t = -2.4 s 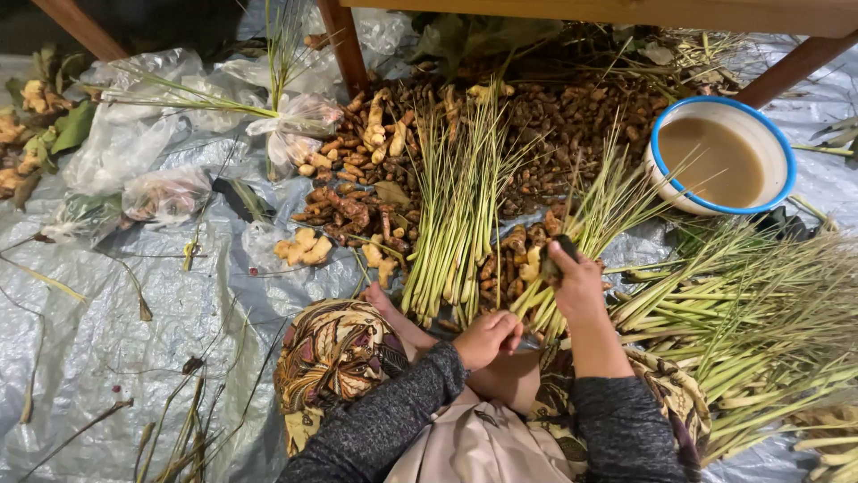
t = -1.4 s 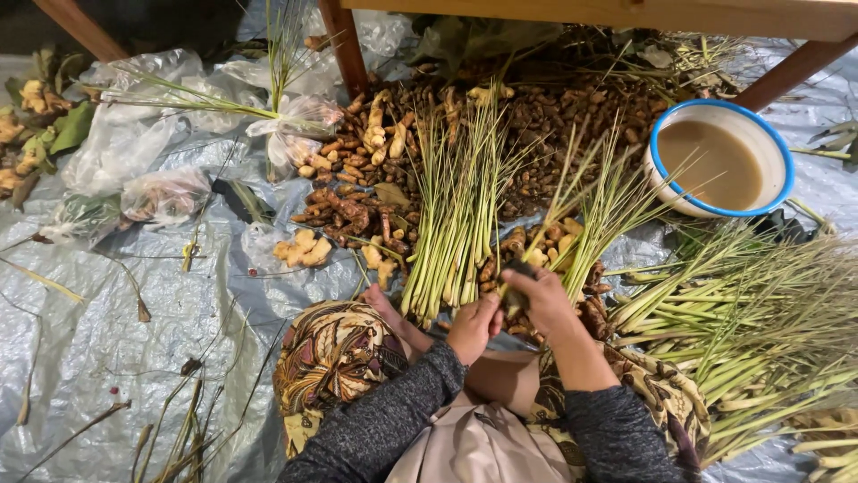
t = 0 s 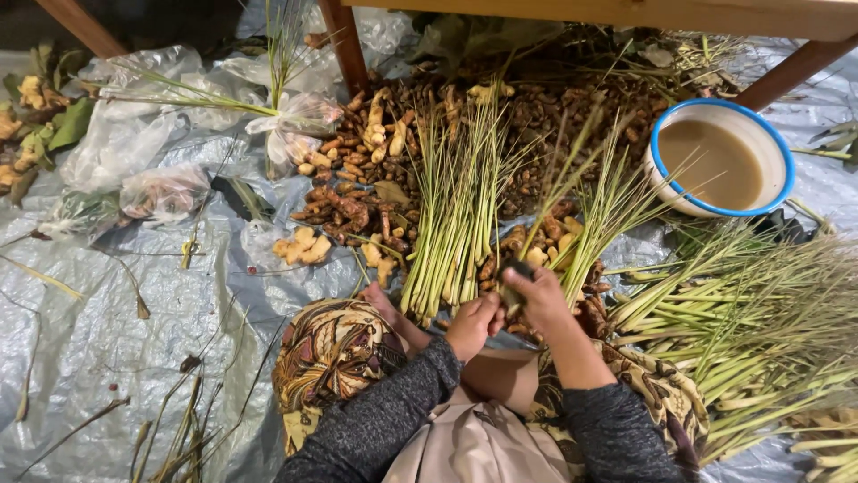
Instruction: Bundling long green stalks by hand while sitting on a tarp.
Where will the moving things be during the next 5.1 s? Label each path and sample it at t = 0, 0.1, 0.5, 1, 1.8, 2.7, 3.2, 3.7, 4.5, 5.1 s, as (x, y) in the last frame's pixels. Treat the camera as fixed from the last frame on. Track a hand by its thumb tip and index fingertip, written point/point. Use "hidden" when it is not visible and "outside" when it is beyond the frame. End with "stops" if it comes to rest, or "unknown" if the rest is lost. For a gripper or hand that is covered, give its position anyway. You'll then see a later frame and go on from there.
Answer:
dark scouring pad: (516, 275) (537, 265) (565, 252) (503, 283) (569, 250) (550, 257) (543, 259) (534, 265) (587, 260) (616, 246)
forked lemongrass stalk: (546, 215) (554, 227) (569, 256) (526, 214) (569, 249) (561, 241) (562, 238) (552, 229) (578, 254) (575, 248)
left hand: (494, 292)/(498, 319) (503, 298)/(506, 326) (516, 318)/(507, 341) (487, 291)/(501, 324) (517, 322)/(503, 325) (503, 315)/(512, 332) (501, 305)/(510, 326) (500, 306)/(507, 329) (501, 309)/(500, 296) (487, 297)/(485, 289)
right hand: (505, 270)/(513, 278) (525, 259)/(530, 269) (559, 238)/(564, 246) (487, 296)/(494, 292) (557, 240)/(563, 252) (540, 251)/(547, 259) (532, 255)/(537, 265) (523, 266)/(529, 272) (567, 268)/(607, 252) (596, 242)/(623, 237)

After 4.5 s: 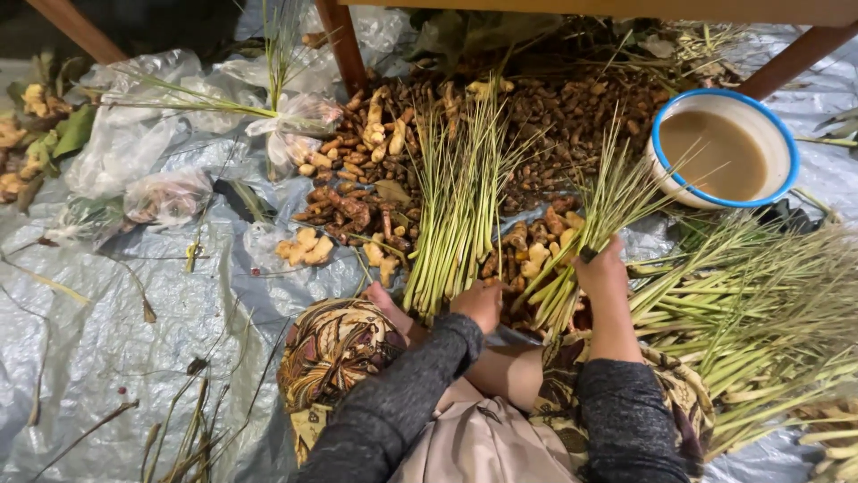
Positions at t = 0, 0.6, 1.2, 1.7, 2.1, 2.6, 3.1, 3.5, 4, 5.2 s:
dark scouring pad: (589, 252) (618, 238) (515, 266) (540, 251) (488, 282) (553, 252) (501, 278) (540, 255) (577, 245) (566, 246)
thin short lemongrass stalk: (500, 255) (497, 250) (506, 244) (532, 242) (510, 230) (544, 268) (519, 239) (540, 246) (549, 266) (545, 267)
left hand: (503, 303)/(502, 291) (489, 292)/(487, 283) (499, 297)/(497, 291) (495, 316)/(496, 312) (479, 296)/(478, 300) (502, 313)/(507, 328) (482, 288)/(492, 307) (496, 293)/(503, 319) (515, 314)/(510, 317) (514, 311)/(510, 317)
right hand: (568, 261)/(608, 244) (597, 234)/(624, 229) (499, 269)/(506, 277) (556, 238)/(546, 247) (475, 279)/(483, 295) (554, 241)/(549, 252) (483, 295)/(490, 283) (528, 257)/(532, 265) (565, 235)/(567, 248) (553, 237)/(554, 252)

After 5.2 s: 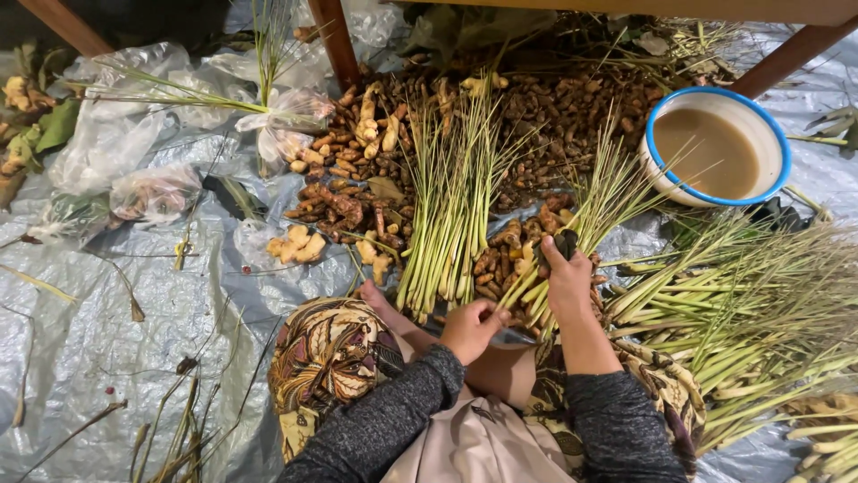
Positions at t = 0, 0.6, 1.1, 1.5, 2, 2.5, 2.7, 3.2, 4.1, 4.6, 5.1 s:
dark scouring pad: (559, 248) (511, 266) (554, 251) (508, 269) (599, 241) (604, 243) (619, 238) (613, 239) (499, 283) (476, 289) (557, 258)
thin short lemongrass stalk: (536, 271) (515, 234) (535, 269) (524, 233) (548, 266) hidden hidden hidden hidden hidden hidden
thick forked lemongrass stalk: hidden hidden hidden hidden hidden hidden hidden (465, 245) (495, 206) (495, 199) (569, 250)
left hand: (507, 314)/(503, 319) (486, 290)/(495, 317) (501, 313)/(496, 313) (482, 290)/(493, 315) (512, 326)/(516, 345) (496, 278)/(490, 265) (498, 262)/(497, 242) (467, 249)/(459, 243) (475, 314)/(479, 333) (475, 306)/(474, 295) (509, 334)/(502, 357)
right hand: (545, 238)/(547, 253) (489, 273)/(497, 285) (537, 246)/(540, 261) (487, 283)/(497, 287) (568, 242)/(577, 247) (583, 252)/(608, 245) (598, 237)/(618, 232) (598, 232)/(609, 230) (485, 265)/(487, 273) (478, 272)/(475, 278) (574, 231)/(568, 248)

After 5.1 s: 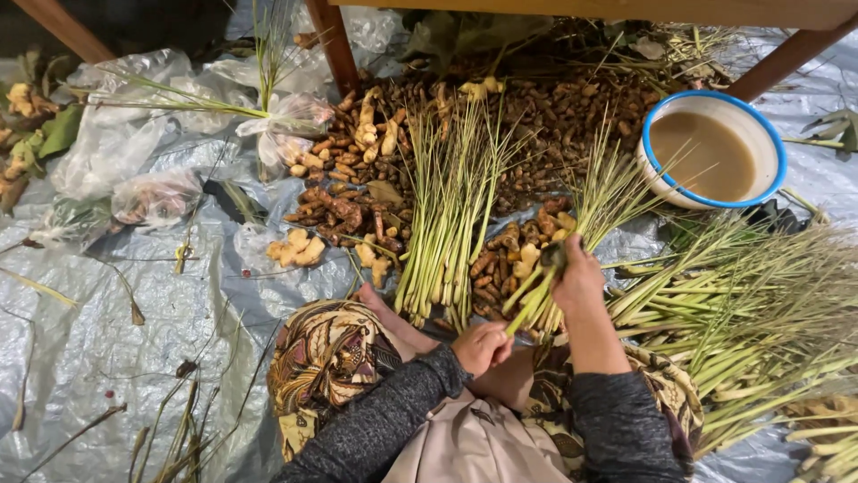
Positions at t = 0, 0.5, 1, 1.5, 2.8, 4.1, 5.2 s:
dark scouring pad: (555, 259) (503, 273) (511, 267) (594, 243) (582, 248) (526, 264) (502, 278)
thick forked lemongrass stalk: (567, 251) (548, 213) (542, 199) (580, 245) (573, 247) (552, 215) (509, 196)
left hand: (508, 334)/(500, 357) (480, 289)/(486, 296) (482, 297)/(494, 309) (522, 334)/(504, 334) (512, 309)/(499, 347) (486, 289)/(492, 309) (477, 288)/(486, 321)
right hand: (572, 232)/(566, 249) (494, 264)/(497, 257) (496, 264)/(500, 269) (588, 228)/(592, 245) (573, 237)/(575, 248) (497, 269)/(507, 276) (488, 280)/(495, 287)

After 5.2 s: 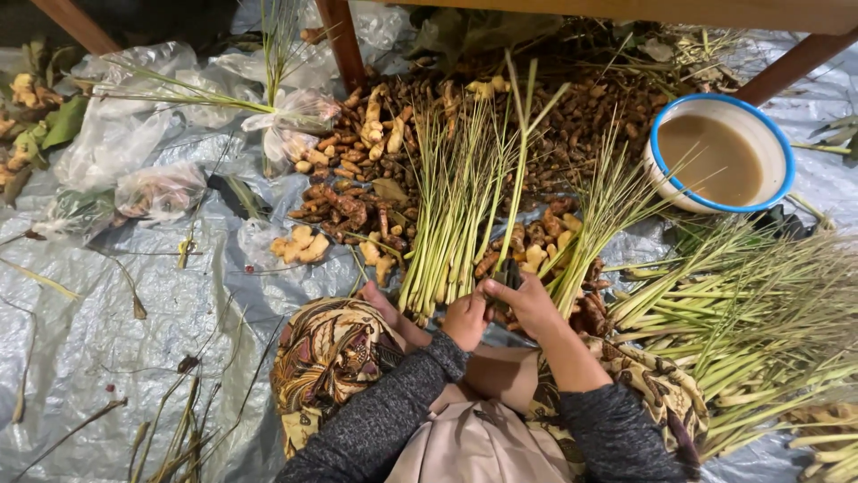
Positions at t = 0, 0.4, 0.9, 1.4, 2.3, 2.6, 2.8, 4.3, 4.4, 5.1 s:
dark scouring pad: (507, 278) (575, 251) (579, 250) (513, 277) (516, 277) (505, 298) (505, 298) (519, 268) stops
thick forked lemongrass stalk: (516, 196) (566, 245) (572, 245) (537, 198) (545, 188) (565, 183) (574, 196) (521, 195) (519, 200) (540, 195)
left hand: (482, 288)/(490, 321) (526, 331)/(511, 368) (508, 318)/(503, 314) (487, 289)/(499, 319) (493, 299)/(501, 311) (480, 286)/(496, 291) (484, 280)/(499, 300) (500, 293)/(493, 310) stops
right hand: (493, 280)/(500, 287) (558, 239)/(561, 247) (566, 236)/(566, 245) (491, 279)/(496, 287) (495, 283)/(495, 271) (486, 288)/(490, 297) (489, 280)/(492, 286) (504, 281)/(513, 289) (505, 274)/(513, 284) (496, 281)/(510, 276)

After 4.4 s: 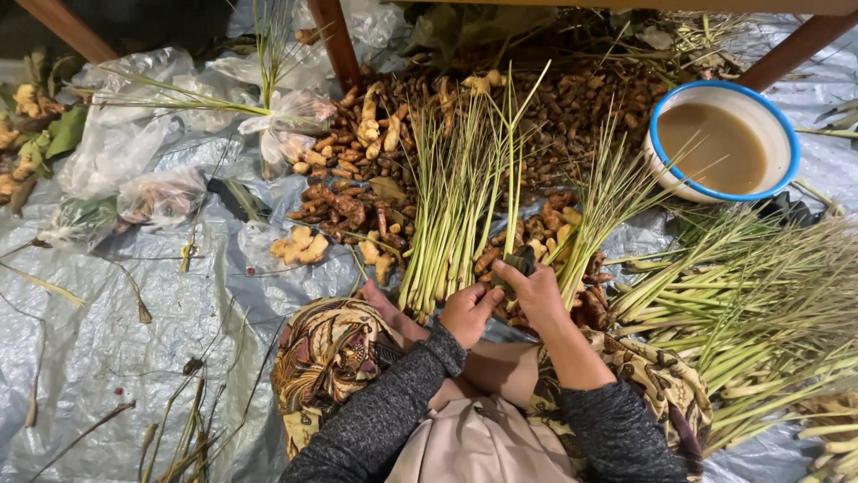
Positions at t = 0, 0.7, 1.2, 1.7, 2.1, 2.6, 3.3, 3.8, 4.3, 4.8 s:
dark scouring pad: (517, 263) (514, 264) (583, 239) (480, 281) (504, 265) (567, 240) (510, 260) (545, 245) (528, 255) (590, 238)
thick forked lemongrass stalk: (513, 195) (534, 189) (576, 235) (530, 189) (542, 208) (565, 240) (525, 197) (560, 219) (548, 199) (583, 238)
left hand: (501, 290)/(492, 311) (498, 293)/(492, 307) (524, 327)/(525, 354) (479, 292)/(487, 296) (479, 286)/(482, 298) (507, 307)/(487, 317) (487, 289)/(486, 294) (498, 298)/(493, 321) (498, 295)/(498, 318) (514, 318)/(514, 326)
right hand: (502, 270)/(510, 280) (491, 277)/(506, 272) (564, 236)/(576, 236) (486, 273)/(485, 266) (494, 267)/(505, 267) (563, 230)/(561, 231) (496, 264)/(497, 266) (543, 239)/(540, 246) (515, 259)/(519, 269) (572, 242)/(580, 248)

